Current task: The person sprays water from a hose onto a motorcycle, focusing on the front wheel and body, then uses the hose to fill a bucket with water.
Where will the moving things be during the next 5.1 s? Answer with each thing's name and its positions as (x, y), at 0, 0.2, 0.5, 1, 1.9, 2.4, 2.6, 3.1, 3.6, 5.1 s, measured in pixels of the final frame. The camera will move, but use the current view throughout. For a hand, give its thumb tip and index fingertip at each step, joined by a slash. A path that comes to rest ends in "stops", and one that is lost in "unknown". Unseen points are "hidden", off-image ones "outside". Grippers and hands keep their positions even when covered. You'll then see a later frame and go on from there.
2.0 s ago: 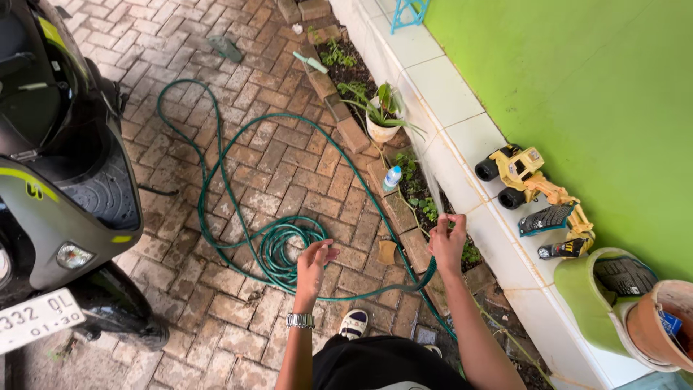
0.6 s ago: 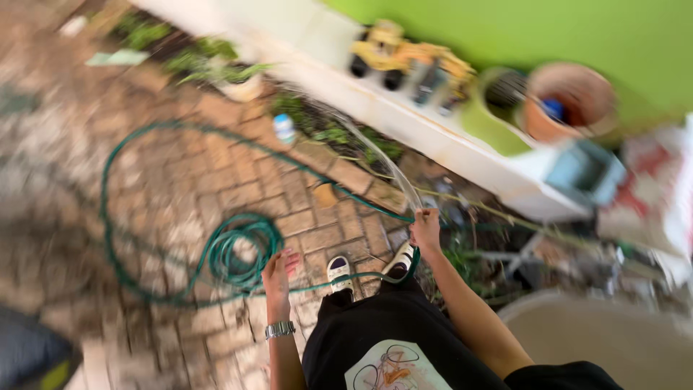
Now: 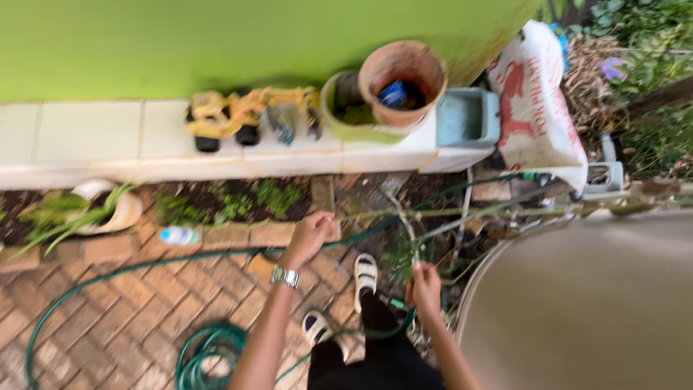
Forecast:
green garden hose: (413, 303) (426, 261) (441, 162) (435, 140) (416, 126) (414, 139) (421, 139) (417, 140) (414, 156) (268, 360)
stained orange bucket: (402, 82) (402, 82) (402, 82) (402, 82) (402, 82) (402, 82) (402, 82) (402, 82) (400, 83) (195, 341)
cut plastic bottle with blue label: (394, 94) (394, 94) (394, 94) (393, 101) (401, 95) (360, 81) (332, 92) (342, 102) stops
left hand: (327, 214)/(332, 213) (366, 143)/(363, 143) (389, 102)/(386, 90) (387, 97)/(387, 94) (388, 104)/(390, 100) (353, 92)/(355, 88) (336, 101)/(338, 96) (390, 117)/(379, 114) (385, 125)/(383, 125) outside/(215, 372)
right hand: (418, 262)/(417, 265) (431, 217)/(418, 224) (446, 141)/(433, 153) (440, 125)/(427, 135) (418, 111)/(408, 122) (415, 123)/(405, 135) (424, 123)/(412, 134) (419, 124)/(409, 135) (415, 141)/(405, 153) (262, 370)/(272, 369)

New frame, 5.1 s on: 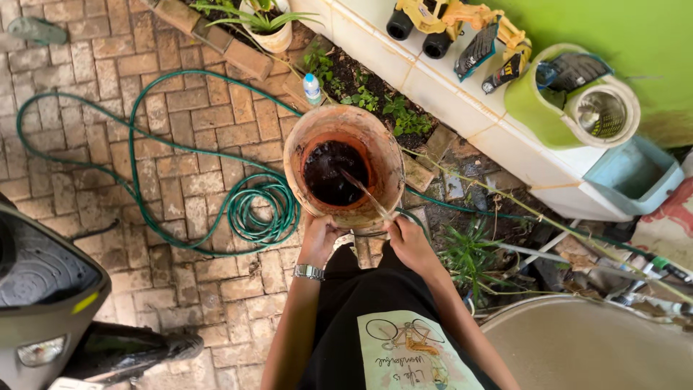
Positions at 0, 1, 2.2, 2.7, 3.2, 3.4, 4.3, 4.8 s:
green garden hose: (394, 221) (397, 242) (401, 244) (407, 225) (399, 239) (394, 240) (409, 244) (423, 224)
stained orange bucket: (343, 166) (344, 206) (377, 205) (353, 215) (323, 214) (314, 208) (323, 215) (326, 203)
left hand: (334, 220)/(330, 201) (324, 233)/(339, 228) (369, 208)/(391, 222) (353, 204)/(356, 203) (321, 197)/(331, 205) (309, 195)/(321, 210) (322, 202)/(333, 207) (319, 193)/(324, 198)
right hand: (388, 224)/(389, 230) (376, 224)/(384, 229) (380, 208)/(383, 215) (389, 203)/(385, 199) (383, 228)/(393, 246) (382, 231)/(393, 249) (402, 238)/(409, 256) (413, 220)/(420, 236)

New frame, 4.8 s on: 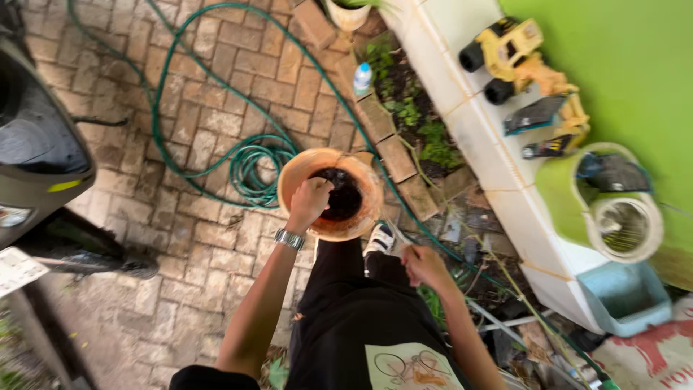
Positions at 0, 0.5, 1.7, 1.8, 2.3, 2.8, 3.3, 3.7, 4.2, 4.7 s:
green garden hose: (412, 256) (381, 191) (352, 152) (351, 150) (373, 164) (392, 189) (377, 189) (362, 185) (347, 183) (343, 186)
stained orange bucket: (330, 194) (320, 150) (317, 116) stops
left hand: (328, 184)/(330, 190) (321, 142)/(322, 144) (295, 120)/(288, 110) (289, 129)/(285, 123) (264, 199)/(260, 191) (290, 246)/(286, 234) (277, 230)/(276, 218) (259, 217)/(261, 206) (248, 202)/(251, 191) (253, 199)/(255, 188)
right hand: (404, 248)/(403, 265) (372, 183)/(379, 200) (346, 147)/(351, 153) (346, 144)/(351, 148) (365, 158)/(367, 162) (386, 181)/(382, 184) (370, 183)/(368, 185) (355, 180)/(355, 182) (342, 176)/(341, 179) (335, 179)/(337, 180)

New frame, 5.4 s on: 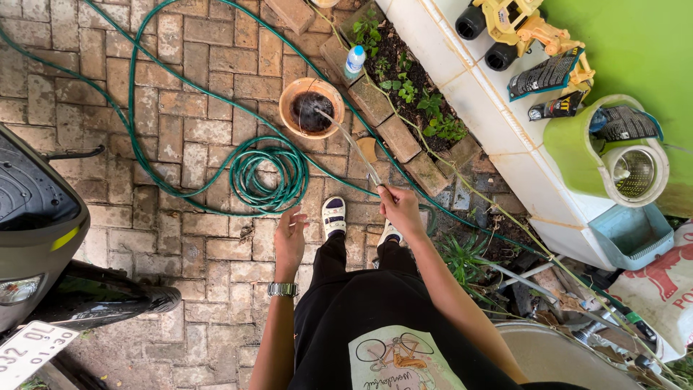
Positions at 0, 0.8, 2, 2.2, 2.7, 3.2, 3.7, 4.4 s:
left hand: (299, 219)/(298, 207) (295, 217)/(295, 207) (301, 217)/(299, 210) (303, 217)/(300, 207) (301, 214)/(287, 198) (297, 214)/(276, 194) (297, 214)/(280, 195) (297, 216)/(283, 198)

